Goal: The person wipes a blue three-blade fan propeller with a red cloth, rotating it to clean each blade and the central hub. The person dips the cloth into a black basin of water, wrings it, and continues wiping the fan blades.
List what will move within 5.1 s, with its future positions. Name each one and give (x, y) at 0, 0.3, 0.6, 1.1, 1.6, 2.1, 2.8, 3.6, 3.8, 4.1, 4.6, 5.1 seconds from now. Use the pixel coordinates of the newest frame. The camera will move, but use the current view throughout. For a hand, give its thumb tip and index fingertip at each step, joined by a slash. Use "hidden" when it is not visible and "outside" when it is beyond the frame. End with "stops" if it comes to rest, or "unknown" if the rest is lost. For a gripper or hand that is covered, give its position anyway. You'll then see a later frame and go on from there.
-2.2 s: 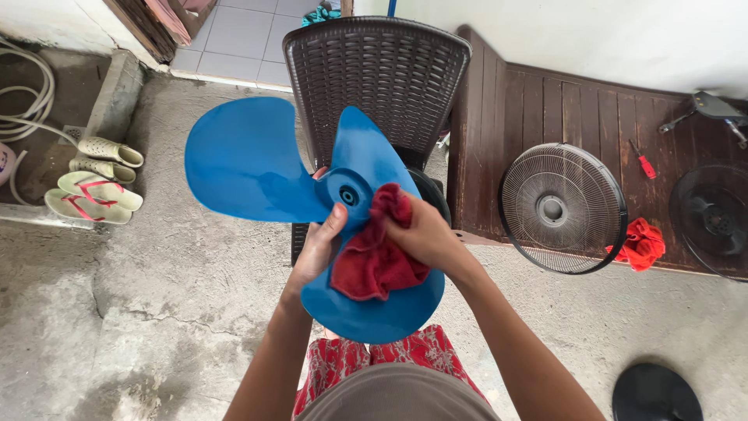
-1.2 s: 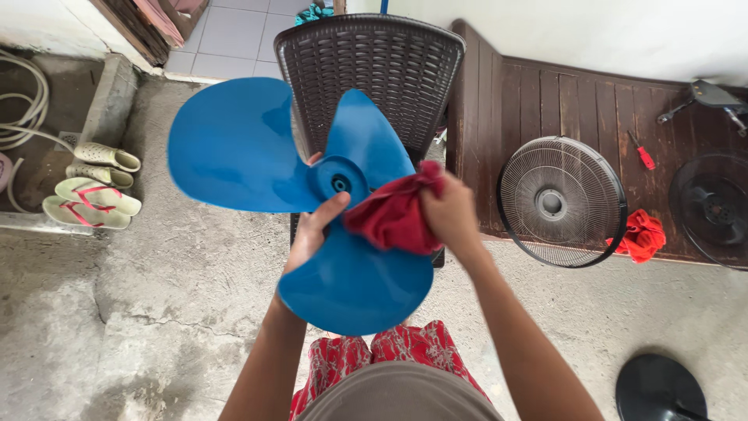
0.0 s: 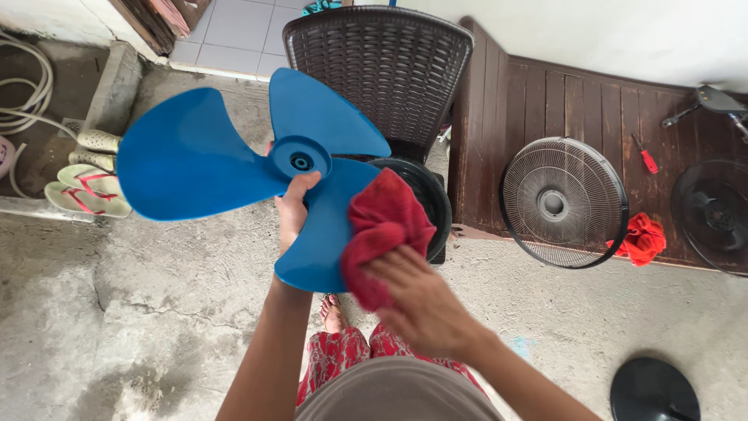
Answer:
blue three-blade fan propeller: (300, 163) (321, 169) (320, 168) (348, 186) (330, 177) (308, 173) (348, 192) (333, 201) (338, 209) (345, 216) (338, 166) (308, 182)
dark red cloth: (383, 232) (411, 206) (386, 225) (393, 221) (378, 218) (397, 212) (382, 219) (412, 196) (405, 185) (395, 165) (425, 196) (431, 226)
left hand: (315, 173)/(313, 173) (335, 185)/(330, 159) (337, 182)/(317, 151) (343, 181)/(345, 161) (330, 172)/(329, 156) (300, 166)/(335, 170) (344, 185)/(342, 166) (320, 202)/(345, 189) (323, 219)/(336, 206) (325, 205)/(343, 182) (286, 192)/(320, 167) (317, 193)/(331, 189)
right hand: (378, 310)/(367, 260) (408, 238)/(404, 204) (381, 280)/(382, 274) (366, 249)/(355, 241) (353, 265)/(350, 260) (384, 249)/(390, 209) (378, 209)/(378, 224) (399, 244)/(381, 212) (387, 229)/(372, 192) (394, 191)/(403, 144) (427, 194)/(409, 202) (448, 202)/(434, 205)

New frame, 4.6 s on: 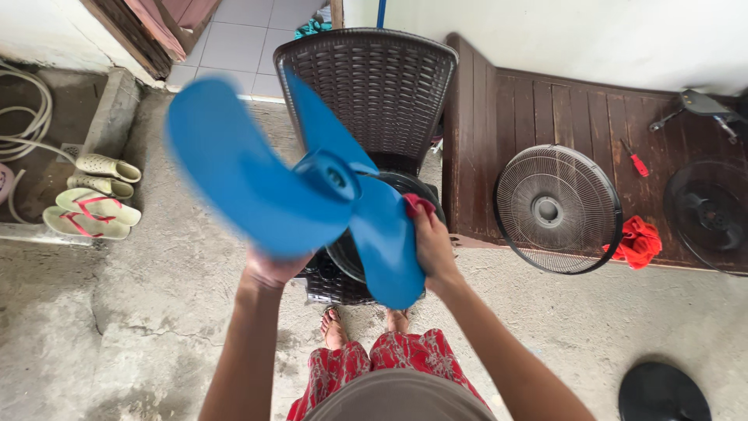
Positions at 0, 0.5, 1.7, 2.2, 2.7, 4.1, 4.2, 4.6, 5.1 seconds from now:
blue three-blade fan propeller: (331, 180) (301, 197) (343, 239) (321, 228) (313, 217) (315, 236) (324, 203) (379, 166) (337, 195)
dark red cloth: (418, 207) (423, 236) (386, 194) (402, 183) (397, 223) (434, 219) (445, 216) (430, 176) (366, 271)
left hand: (279, 207)/(311, 181) (309, 207)/(323, 202) (315, 287)/(335, 257) (311, 236)/(337, 237) (334, 285)/(307, 232) (275, 227)/(314, 216) (280, 230)/(318, 217) (352, 232)/(381, 237) (316, 194)/(338, 195)
right hand: (420, 205)/(403, 213) (439, 212)/(426, 216) (394, 202)/(389, 195) (410, 211)/(404, 188) (393, 272)/(383, 236) (432, 191)/(421, 191) (446, 187)/(434, 188) (428, 202)/(425, 191) (382, 325)/(345, 306)

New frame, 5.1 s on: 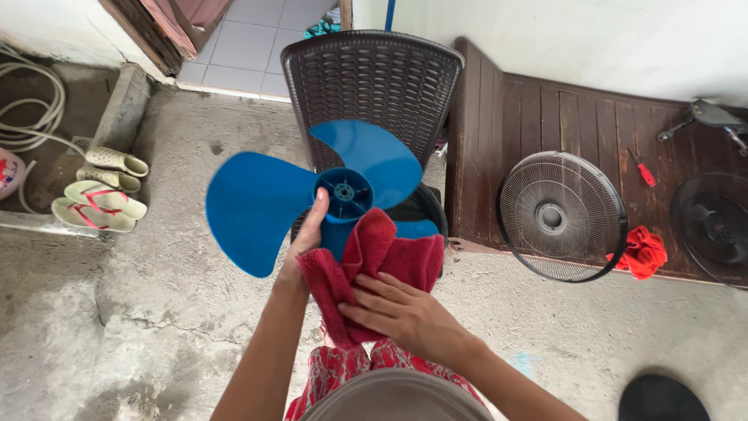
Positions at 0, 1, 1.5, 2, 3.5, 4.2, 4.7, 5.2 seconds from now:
blue three-blade fan propeller: (344, 193) (341, 215) (362, 243) (334, 217) (369, 238) (383, 230) (417, 246) (406, 234)
dark red cloth: (369, 269) (384, 175) (387, 137) (359, 160) (475, 136) (338, 221) (339, 148) (441, 108)
left hand: (322, 191)/(344, 193) (328, 237)/(341, 235) (343, 259)/(343, 242) (318, 238)/(331, 236) (370, 257)/(374, 208) (345, 188)/(336, 149) (419, 256)/(426, 244) (402, 231)/(370, 172)
right hand: (384, 323)/(348, 304) (392, 217)/(372, 172) (411, 157)/(377, 124) (377, 213)/(362, 171) (510, 118)/(481, 115) (331, 290)/(311, 267) (310, 188)/(306, 169) (449, 71)/(446, 107)

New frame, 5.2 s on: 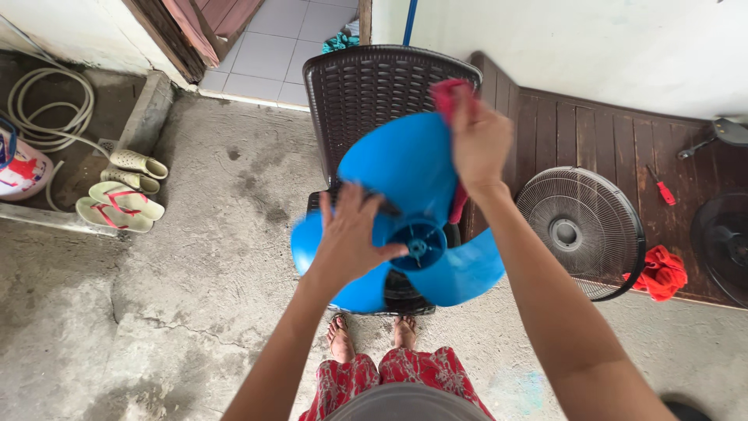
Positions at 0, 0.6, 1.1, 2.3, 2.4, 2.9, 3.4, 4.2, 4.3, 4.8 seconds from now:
blue three-blade fan propeller: (416, 246) (400, 224) (370, 189) (372, 233) (372, 236) (399, 246) (377, 232) (363, 229) (363, 229) (371, 233)
dark red cloth: (453, 123) (488, 171) (424, 151) (415, 169) (419, 174) (462, 155) (457, 174) (448, 169) (422, 194) (399, 189)
left hand: (413, 243)/(383, 185) (394, 233)/(375, 256) (357, 195)/(362, 195) (363, 234)/(358, 213) (365, 239)/(359, 218) (400, 254)/(387, 218) (368, 232)/(363, 218) (360, 240)/(348, 228) (362, 237)/(350, 223) (384, 235)/(372, 212)
right hand: (462, 87)/(459, 121) (520, 133)/(494, 140) (411, 195)/(402, 160) (407, 192)/(408, 166) (411, 175)/(417, 146) (496, 101)/(469, 123) (475, 144)/(467, 143) (435, 194)/(436, 177) (397, 212)/(398, 199) (382, 220)/(383, 212)

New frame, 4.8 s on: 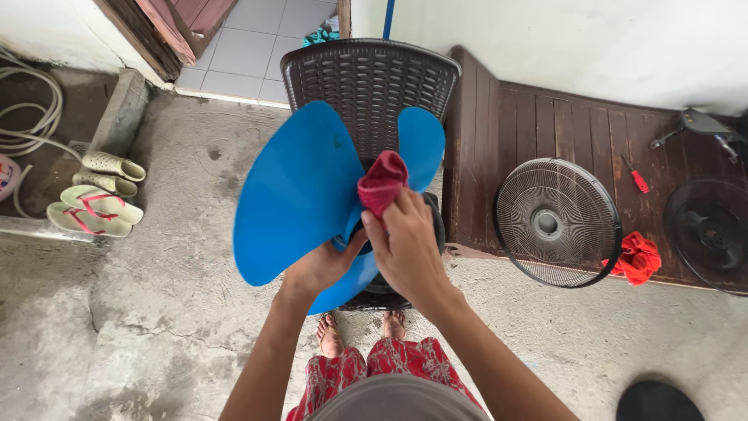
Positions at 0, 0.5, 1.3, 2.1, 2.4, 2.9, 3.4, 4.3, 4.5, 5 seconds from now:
blue three-blade fan propeller: (356, 228) (359, 231) (378, 241) (374, 215) (346, 202) (355, 206) (364, 225) (376, 248) (371, 235) (358, 225)
dark red cloth: (382, 182) (365, 212) (358, 182) (413, 134) (388, 159) (415, 150) (414, 165) (435, 176) (426, 173) (430, 192)
left hand: (369, 229)/(357, 207) (373, 237)/(358, 202) (365, 250)/(356, 216) (360, 208)/(361, 202) (325, 193)/(332, 190) (340, 199)/(343, 199) (354, 219)/(354, 209) (365, 243)/(364, 233) (356, 227)/(357, 219) (338, 219)/(340, 210)
right hand: (367, 215)/(367, 207) (367, 229)/(369, 229) (369, 157)/(403, 159) (432, 115)/(451, 96) (406, 192)/(412, 155) (396, 205)/(386, 161) (396, 168)/(413, 107) (441, 122)/(439, 132) (422, 146)/(445, 113) (441, 169)/(470, 133)

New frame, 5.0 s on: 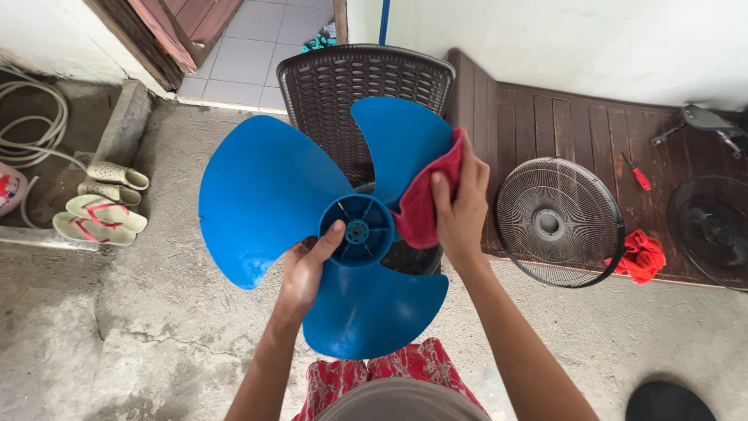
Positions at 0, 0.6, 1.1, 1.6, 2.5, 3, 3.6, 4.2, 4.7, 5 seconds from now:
blue three-blade fan propeller: (356, 230) (355, 246) (366, 227) (363, 224) (359, 229) (348, 229) (327, 215) (342, 231) (346, 233) (349, 234)
dark red cloth: (428, 196) (444, 198) (439, 162) (383, 202) (419, 221) (381, 211) (413, 234) (417, 243) (382, 233) (374, 233)
left hand: (336, 225)/(339, 216) (345, 237)/(348, 228) (348, 218)/(349, 210) (371, 234)/(363, 229) (361, 240)/(351, 223) (365, 237)/(348, 221) (342, 225)/(318, 230) (346, 238)/(333, 227) (356, 244)/(341, 227) (361, 245)/(341, 225)
right hand: (438, 173)/(466, 138) (446, 153)/(444, 166) (399, 174)/(401, 141) (370, 225)/(365, 208) (428, 202)/(413, 188) (388, 230)/(371, 206) (408, 219)/(405, 212) (420, 227)/(416, 225) (393, 223)/(387, 206) (370, 245)/(360, 214)

